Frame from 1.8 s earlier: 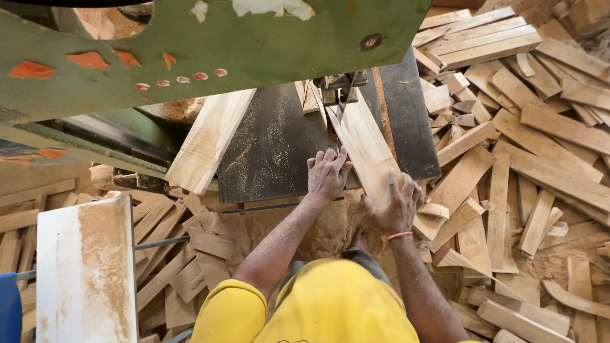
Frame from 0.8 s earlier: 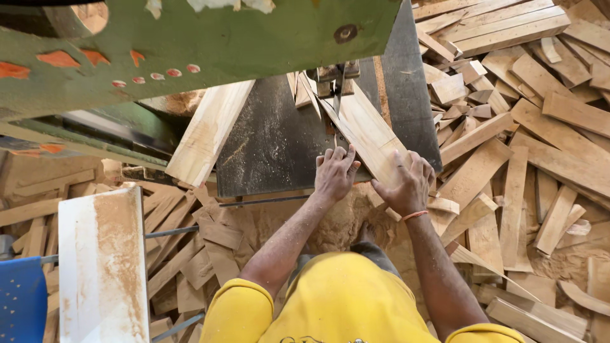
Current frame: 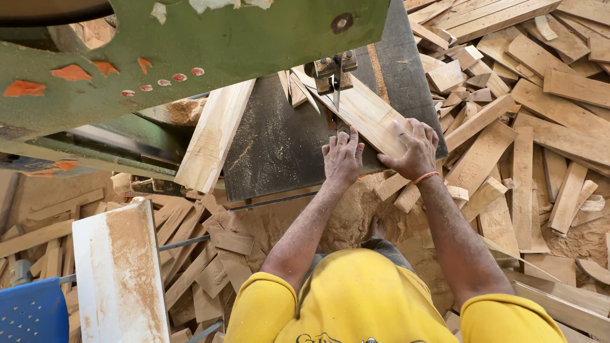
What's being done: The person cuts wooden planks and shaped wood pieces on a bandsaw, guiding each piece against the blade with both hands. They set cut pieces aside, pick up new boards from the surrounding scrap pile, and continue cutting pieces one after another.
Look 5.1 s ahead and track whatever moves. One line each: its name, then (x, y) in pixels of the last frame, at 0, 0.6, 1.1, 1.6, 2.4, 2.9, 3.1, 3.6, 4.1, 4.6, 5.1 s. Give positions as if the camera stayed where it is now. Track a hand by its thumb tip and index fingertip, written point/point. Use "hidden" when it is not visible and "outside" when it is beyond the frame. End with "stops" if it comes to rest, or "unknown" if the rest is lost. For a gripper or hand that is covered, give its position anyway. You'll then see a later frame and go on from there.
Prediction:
left hand: (363, 143)/(352, 127) (363, 148)/(352, 132) (363, 147)/(351, 135) (380, 182)/(352, 151) (366, 189)/(345, 149) (362, 188)/(342, 148) (358, 185)/(341, 147) (347, 185)/(337, 147) (348, 176)/(336, 143) (354, 171)/(338, 144) (357, 177)/(342, 153)
right hand: (381, 159)/(395, 125) (374, 156)/(388, 124) (369, 160)/(385, 126) (374, 192)/(394, 152) (363, 186)/(390, 146) (357, 187)/(385, 148) (353, 185)/(385, 147) (353, 187)/(380, 150) (353, 180)/(378, 144) (360, 172)/(382, 135) (370, 178)/(386, 145)

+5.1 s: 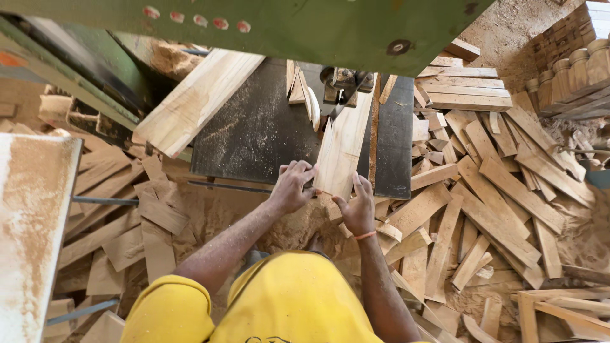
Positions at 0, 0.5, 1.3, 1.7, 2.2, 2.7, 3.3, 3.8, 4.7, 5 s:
pale wooden plank with curved edge: (347, 131) (343, 130) (341, 124) (340, 120) (340, 120) (339, 119) (337, 122) (339, 126) (337, 122) (338, 120)
long rectangular wooden board: (200, 99) (200, 99) (200, 99) (200, 99) (200, 99) (200, 99) (200, 99) (208, 100) (231, 132) (233, 134)
left hand: (321, 193)/(315, 166) (319, 192)/(312, 167) (326, 182)/(317, 159) (332, 178)/(319, 155) (336, 171)/(322, 149) (339, 166)/(326, 146) (315, 158)/(323, 156) (220, 136)/(186, 100) (237, 205)/(204, 176) (240, 208)/(208, 179)
right hand: (332, 198)/(356, 173) (329, 195)/(354, 171) (339, 183)/(358, 158) (344, 177)/(361, 150) (348, 171)/(358, 145) (353, 163)/(355, 142) (324, 159)/(356, 142) (326, 161)/(356, 141) (326, 153)/(355, 130) (325, 150)/(354, 126)

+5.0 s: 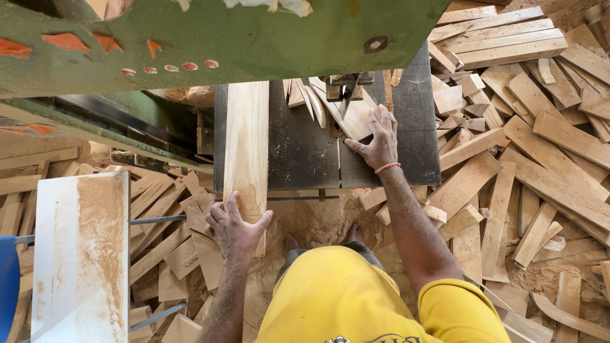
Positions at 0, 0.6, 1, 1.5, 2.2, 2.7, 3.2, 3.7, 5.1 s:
pale wooden plank with curved edge: (354, 111) (354, 109) (356, 109) (359, 109) (360, 103) (377, 82) (388, 100) (420, 143) (379, 207)
long rectangular wooden board: (246, 150) (247, 151) (247, 150) (248, 146) (248, 142) (246, 134) (238, 121) (238, 127) (238, 127)
left hand: (270, 216)/(235, 193) (270, 215)/(236, 193) (272, 214)/(238, 192) (275, 211)/(241, 189) (276, 208)/(241, 188) (274, 197)/(239, 176) (268, 169)/(234, 148) (318, 201)/(309, 182) (377, 197)/(366, 187)
right hand: (345, 144)/(372, 113) (353, 138)/(362, 108) (355, 134)/(363, 109) (354, 132)/(367, 109) (354, 130)/(367, 108) (372, 108)/(383, 88) (376, 145)/(400, 136) (369, 223)/(381, 208) (377, 237)/(400, 207)

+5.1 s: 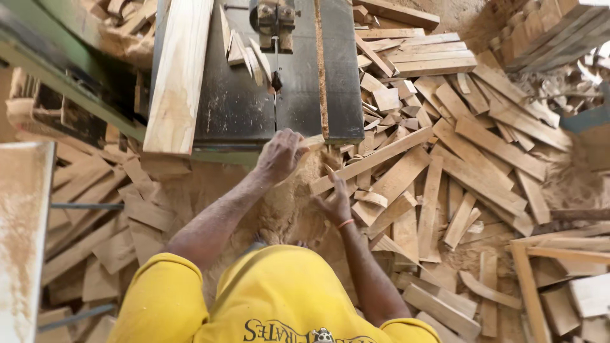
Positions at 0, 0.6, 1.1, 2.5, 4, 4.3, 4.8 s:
pale wooden plank with curved edge: (313, 164) (307, 165) (356, 119) (349, 115) (346, 106) (344, 97) (354, 117)
left hand: (308, 149)/(299, 142) (266, 131)/(267, 131) (289, 137)/(288, 136) (275, 106)/(271, 103) (273, 93)/(265, 93) (274, 75)/(262, 80) (249, 74)/(245, 86)
right hand: (312, 196)/(332, 167) (331, 210)/(347, 175) (377, 142)/(369, 100) (358, 142)/(355, 113) (355, 130)/(351, 102) (351, 122)/(348, 93) (353, 134)/(356, 107)

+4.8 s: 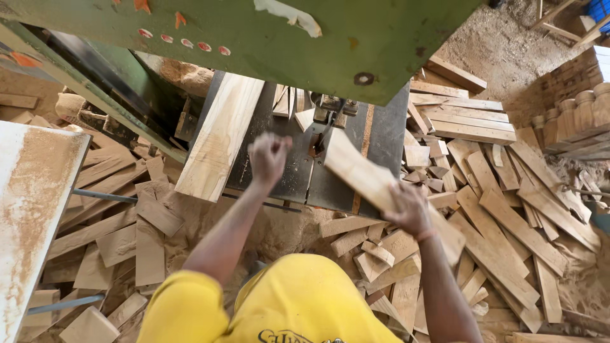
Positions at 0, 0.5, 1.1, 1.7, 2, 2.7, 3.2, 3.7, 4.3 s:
pale wooden plank with curved edge: (386, 193) (389, 191) (377, 113) (361, 98) (359, 99) (383, 105) (390, 133) (391, 172) (377, 226)
left hand: (292, 134)/(285, 143) (332, 199)/(335, 186) (359, 162)/(356, 152) (350, 140)/(351, 133) (350, 135)/(349, 128) (358, 152)/(356, 143) (347, 162)/(346, 153) (340, 188)/(337, 174) (346, 201)/(338, 182)
right hand: (381, 211)/(390, 182) (400, 207)/(393, 177) (398, 105)/(365, 90) (368, 63)/(370, 59) (360, 70)/(365, 66) (396, 121)/(378, 86) (398, 151)/(393, 115) (394, 194)/(401, 159) (428, 269)/(426, 274)

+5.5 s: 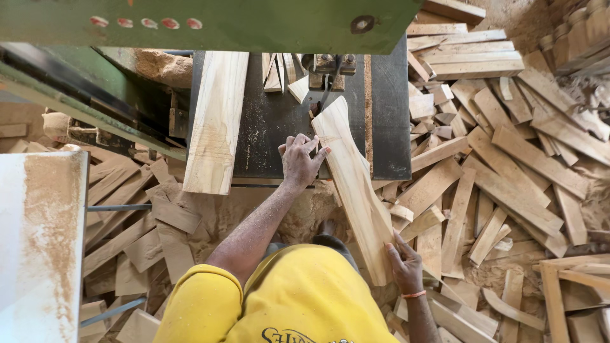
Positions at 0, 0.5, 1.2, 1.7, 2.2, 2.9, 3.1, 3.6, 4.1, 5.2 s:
pale wooden plank with curved edge: (356, 188) (354, 185) (352, 178) (353, 174) (354, 170) (354, 162) (353, 157) (350, 150) (348, 142) (346, 130)
left hand: (330, 150)/(316, 139) (329, 148)/(315, 136) (329, 139)/(313, 127) (342, 173)/(324, 152) (341, 164)/(326, 148) (341, 164)/(329, 160) (340, 159)/(328, 159) (338, 150)/(325, 153) (335, 142)/(321, 148) (335, 142)/(320, 149)
right hand: (389, 246)/(393, 231) (389, 243)/(393, 228) (385, 233)/(389, 217) (382, 228)/(387, 213) (379, 221)/(386, 205) (377, 214)/(384, 199) (374, 210)/(381, 195) (369, 202)/(377, 187) (365, 195)/(373, 181) (358, 172)/(370, 160)

